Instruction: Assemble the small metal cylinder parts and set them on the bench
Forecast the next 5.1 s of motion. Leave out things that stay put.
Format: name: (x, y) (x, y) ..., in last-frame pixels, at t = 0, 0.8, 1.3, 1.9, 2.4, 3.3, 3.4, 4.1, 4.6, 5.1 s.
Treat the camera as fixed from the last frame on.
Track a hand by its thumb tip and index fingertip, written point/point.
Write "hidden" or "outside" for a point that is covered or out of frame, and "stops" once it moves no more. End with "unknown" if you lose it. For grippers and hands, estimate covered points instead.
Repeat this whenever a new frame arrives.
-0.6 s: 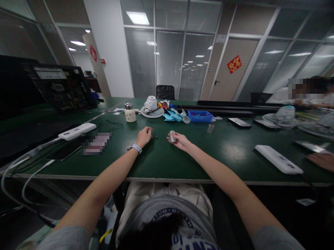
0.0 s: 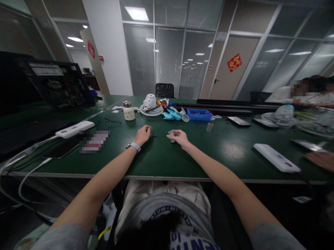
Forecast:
silver metal cylinder: (172, 137) (173, 135) (175, 133) (176, 129) (174, 132) (220, 132) stops
right hand: (167, 137)/(172, 131) (171, 136)/(172, 131) (172, 138)/(173, 130) (176, 128)/(173, 128) (172, 131)/(173, 130) (219, 128)/(221, 127) (219, 127)/(224, 127) (153, 142)/(153, 137) (186, 126)/(187, 122) (219, 126)/(220, 126)

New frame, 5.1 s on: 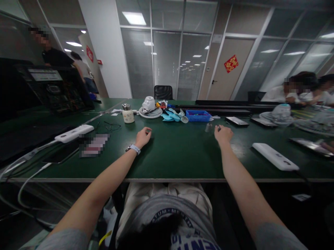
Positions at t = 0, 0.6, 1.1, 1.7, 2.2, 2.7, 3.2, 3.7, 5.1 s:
silver metal cylinder: (208, 128) (208, 128) (208, 128) (208, 128) (208, 128) (209, 128) (168, 135) (160, 136) (174, 137)
left hand: (151, 132)/(151, 130) (151, 132)/(152, 130) (151, 132)/(152, 131) (151, 133)/(152, 131) (151, 133)/(152, 131) (151, 133)/(152, 131) (157, 131)/(157, 129) (159, 132)/(156, 124) (155, 132)/(154, 129)
right hand: (217, 127)/(219, 126) (218, 126)/(219, 125) (218, 127)/(220, 125) (221, 126)/(221, 124) (221, 127)/(220, 124) (207, 126)/(214, 127) (169, 132)/(172, 133) (155, 138)/(157, 135) (173, 130)/(171, 134)

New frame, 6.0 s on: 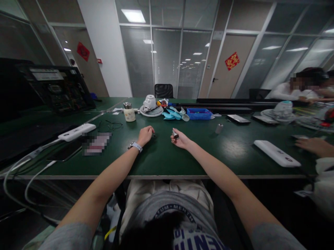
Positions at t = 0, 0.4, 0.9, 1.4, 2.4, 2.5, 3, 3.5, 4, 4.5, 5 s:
silver metal cylinder: (219, 128) (219, 128) (219, 128) (219, 128) (219, 128) (219, 128) (219, 128) (219, 129) (219, 129) (218, 129) (190, 125)
silver metal cylinder: (175, 134) (173, 134) (171, 134) (203, 124) (210, 125) stops
small dark screw: hidden (154, 135) (154, 135) (154, 135) (154, 135) (161, 132) (194, 116) (210, 120) hidden hidden hidden
left hand: (151, 129)/(154, 133) (150, 131)/(153, 134) (149, 132)/(153, 134) (150, 132)/(153, 134) (145, 131)/(148, 131) (145, 131)/(148, 130) (148, 132)/(151, 132) (148, 132)/(152, 133) (148, 132)/(152, 134) (149, 132)/(153, 134) (157, 133)/(161, 133)
right hand: (173, 129)/(172, 133) (173, 127)/(168, 132) (169, 129)/(167, 132) (197, 123)/(201, 123) (163, 134)/(165, 129) (154, 137)/(156, 133) (193, 118)/(192, 117) (212, 120)/(213, 120) (214, 120)/(216, 118) (215, 129)/(221, 126) (187, 126)/(190, 120)

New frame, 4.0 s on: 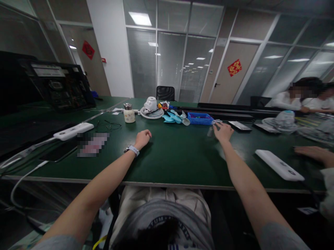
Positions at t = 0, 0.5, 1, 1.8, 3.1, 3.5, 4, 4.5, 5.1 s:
silver metal cylinder: (219, 136) (219, 136) (190, 130) (161, 140) (174, 137) (173, 139) (173, 136) stops
small dark screw: hidden hidden hidden (160, 131) hidden (155, 140) stops
left hand: (147, 135)/(151, 137) (148, 135)/(152, 137) (156, 137)/(160, 137) (159, 130)/(157, 128) (150, 132)/(154, 135) (148, 133)/(152, 138) stops
right hand: (215, 126)/(217, 124) (216, 135)/(221, 133) (187, 131)/(190, 125) (158, 144)/(160, 137) (176, 132)/(172, 134) (174, 134)/(172, 136) (174, 131)/(169, 135) (172, 132)/(170, 135) (168, 141)/(169, 134)

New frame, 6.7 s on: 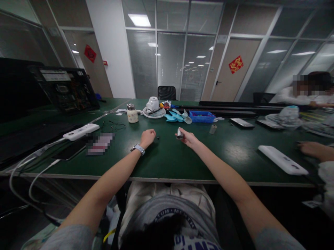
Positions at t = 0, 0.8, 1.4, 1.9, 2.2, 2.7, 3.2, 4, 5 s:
silver metal cylinder: (180, 133) (224, 133) stops
silver metal cylinder: (213, 129) (213, 129) (213, 129) (213, 129) (213, 129) (213, 129) (213, 129) (215, 130) (167, 137)
small dark screw: (158, 138) (158, 138) (158, 138) (182, 126) (226, 128) hidden hidden hidden hidden
left hand: (152, 135)/(156, 137) (153, 135)/(156, 137) (151, 135)/(155, 137) (153, 136)/(156, 138) (153, 136)/(156, 138) (153, 136)/(156, 138) (153, 137)/(156, 138) (153, 137)/(157, 138) (166, 133)/(164, 128)
right hand: (181, 127)/(180, 130) (221, 132)/(228, 130) (165, 138)/(166, 134) (184, 127)/(183, 127) (229, 127)/(228, 127) (226, 127)/(226, 127) (226, 127)/(226, 127) (212, 128)/(217, 130) (164, 139)/(167, 137)

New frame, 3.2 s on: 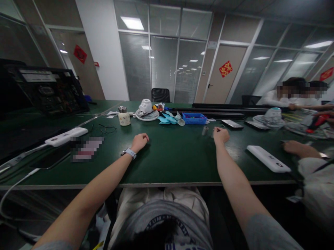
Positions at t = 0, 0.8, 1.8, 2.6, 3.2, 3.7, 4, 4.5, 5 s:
silver metal cylinder: (205, 131) (206, 132) (158, 140) (162, 140) (165, 140) (170, 138) (171, 138) (168, 136) (170, 135)
small dark screw: hidden hidden (158, 136) (152, 138) (150, 138) (150, 140) stops
left hand: (145, 139)/(148, 141) (145, 139)/(149, 141) (158, 135)/(156, 131) (151, 137)/(148, 132) (148, 134)/(149, 133) (146, 134)/(150, 136) (143, 135)/(145, 140) stops
right hand: (216, 128)/(217, 128) (204, 129)/(209, 131) (156, 142)/(159, 140) (160, 142)/(163, 140) (163, 140)/(164, 137) (172, 133)/(166, 137) (169, 133)/(167, 136) (166, 140)/(165, 134) (169, 133)/(167, 134)

